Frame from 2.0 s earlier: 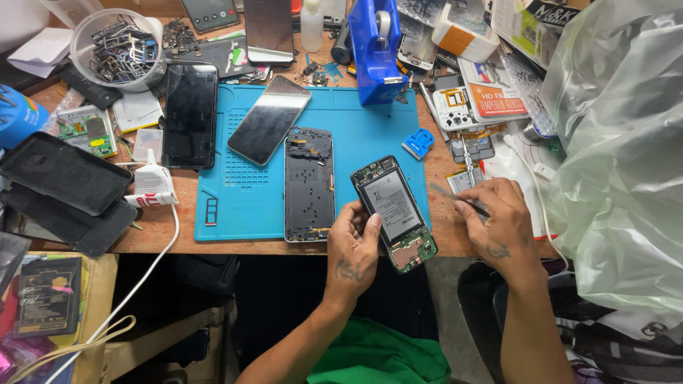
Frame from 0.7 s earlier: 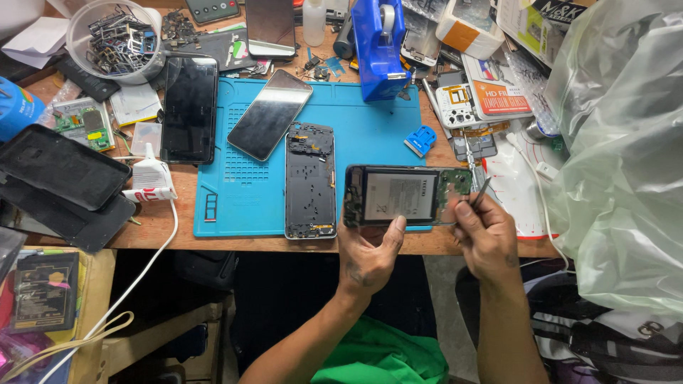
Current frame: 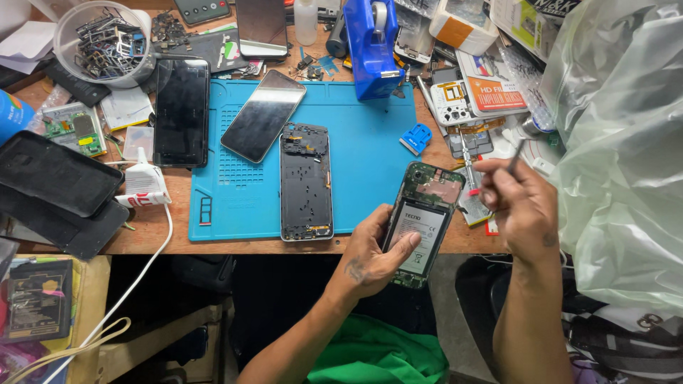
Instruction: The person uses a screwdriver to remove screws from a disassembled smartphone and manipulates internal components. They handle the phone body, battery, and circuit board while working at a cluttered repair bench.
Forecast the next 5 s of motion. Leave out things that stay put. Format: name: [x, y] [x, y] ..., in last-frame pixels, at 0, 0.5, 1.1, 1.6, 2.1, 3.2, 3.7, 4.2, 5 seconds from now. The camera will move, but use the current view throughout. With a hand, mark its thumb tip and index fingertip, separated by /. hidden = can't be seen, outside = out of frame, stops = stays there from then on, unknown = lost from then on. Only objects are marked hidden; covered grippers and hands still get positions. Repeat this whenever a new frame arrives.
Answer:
opened smartphone with exposed battery: [420, 225] [418, 220] [416, 220] [419, 220] [419, 222] [391, 210] [391, 205] [387, 203] [385, 196]
metal tweezers: [513, 162] [533, 216] [509, 212] [497, 206] [496, 189] [461, 198] [438, 187] [442, 191] [435, 193]
left hand: [421, 236]/[416, 222] [417, 233]/[412, 219] [415, 234]/[408, 220] [415, 236]/[408, 222] [413, 231]/[409, 224] [395, 216]/[393, 211] [397, 231]/[371, 187] [403, 261]/[370, 206] [392, 254]/[377, 219]
right hand: [500, 173]/[480, 168] [506, 212]/[511, 211] [484, 207]/[490, 202] [473, 203]/[479, 199] [472, 191]/[471, 192] [453, 203]/[469, 171] [436, 202]/[444, 181] [437, 210]/[448, 191] [439, 212]/[448, 200]

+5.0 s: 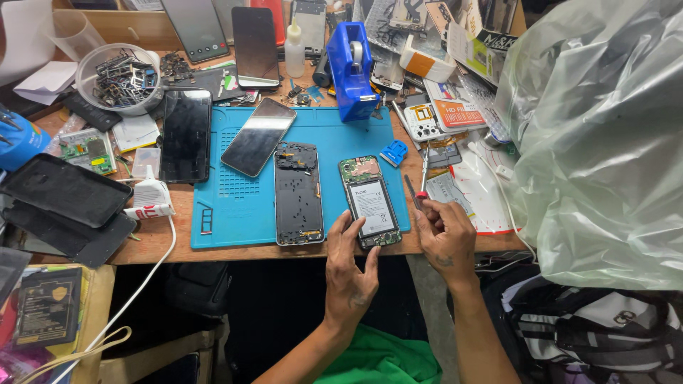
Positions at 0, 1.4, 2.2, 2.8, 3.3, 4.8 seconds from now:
right hand: [417, 213]/[425, 202] [417, 211]/[423, 200] [417, 210]/[422, 202] [415, 210]/[421, 203] [415, 210]/[421, 203] [431, 211]/[438, 205]

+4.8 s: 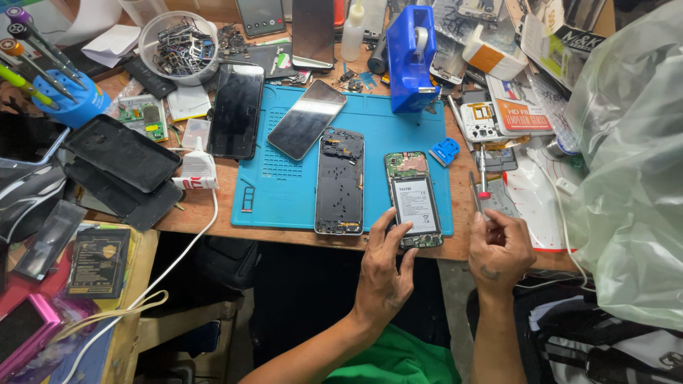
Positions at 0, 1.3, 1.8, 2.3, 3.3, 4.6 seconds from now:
metal tweezers: [476, 197] [483, 201] [471, 196] [464, 194] [459, 198] [459, 198]
left hand: [413, 252]/[409, 225] [414, 253]/[409, 226] [414, 253]/[410, 226] [414, 252]/[409, 227] [415, 254]/[408, 226] [249, 175]/[263, 176]
right hand: [479, 215]/[488, 211] [484, 215]/[490, 212] [471, 215]/[479, 211] [460, 218]/[470, 211] [458, 223]/[494, 204] [267, 280]/[260, 257]

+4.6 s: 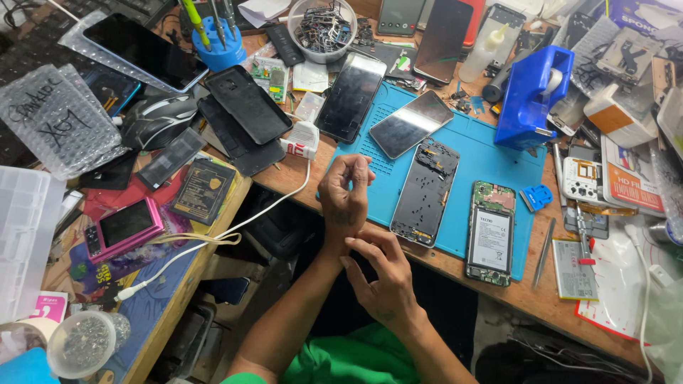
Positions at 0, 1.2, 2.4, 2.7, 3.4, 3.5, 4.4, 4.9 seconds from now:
left hand: [362, 159]/[369, 165] [302, 194]/[306, 188] [232, 289]/[227, 279] [247, 272]/[245, 263] [322, 221]/[324, 213] [331, 222]/[334, 215] [365, 192]/[363, 186] [375, 158]/[361, 134]
right hand: [344, 259]/[349, 237] [306, 266]/[307, 254] [248, 279]/[252, 273] [262, 265]/[269, 266] [325, 251]/[329, 247] [334, 255]/[339, 250] [422, 252]/[424, 250] [441, 255]/[444, 253]

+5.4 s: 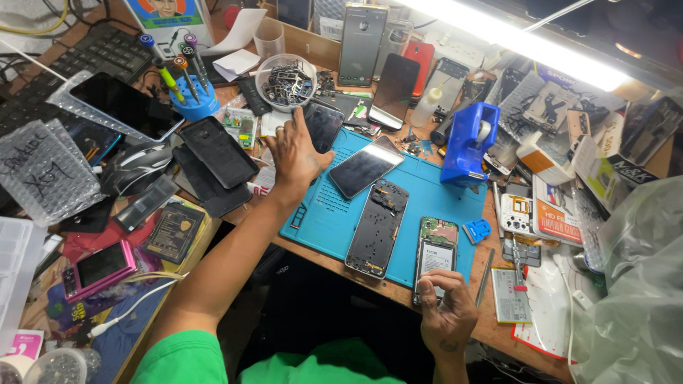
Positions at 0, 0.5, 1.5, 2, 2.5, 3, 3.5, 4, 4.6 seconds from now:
opened smartphone with exposed battery: [435, 262] [435, 262] [435, 262] [435, 262] [435, 262] [435, 262] [449, 262] stops
black smartphone: [318, 133] [313, 124] [262, 96] [267, 95] [259, 106] [266, 108] stops
left hand: [332, 155]/[295, 107] [331, 138]/[295, 103] [278, 110]/[236, 77] [283, 113]/[243, 82] [301, 105]/[263, 70] [426, 247]/[420, 213] [447, 299]/[433, 258] [450, 282]/[435, 245] [448, 274]/[446, 249]
right hand: [423, 282]/[425, 280] [420, 275]/[423, 274] [414, 275]/[417, 273] [417, 276]/[419, 275] [463, 284]/[467, 282] [475, 285]/[485, 278] [456, 286]/[472, 273] stops

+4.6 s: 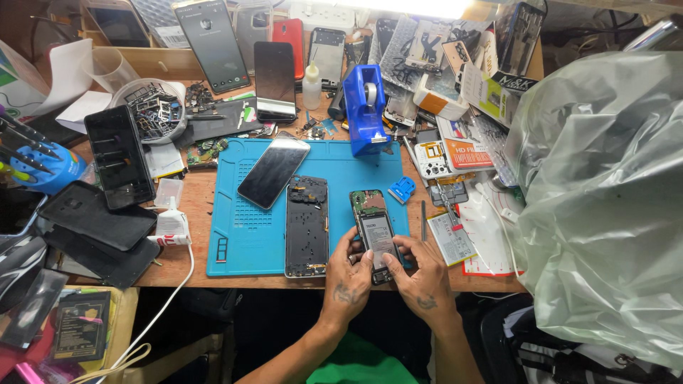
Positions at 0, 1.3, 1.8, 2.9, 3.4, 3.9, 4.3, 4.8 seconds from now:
opened smartphone with exposed battery: [376, 236] [381, 240] [379, 235] [388, 226] [395, 231] [378, 232] [382, 248] [378, 251]
left hand: [372, 251]/[364, 227] [360, 243]/[374, 249] [356, 245]/[363, 234] unknown
right hand: [386, 257]/[396, 238] [393, 254]/[387, 245] [400, 244]/[398, 223] [400, 235]/[405, 215] [407, 236]/[418, 221] [393, 241]/[396, 221] [395, 255]/[397, 230] [388, 259]/[402, 234]

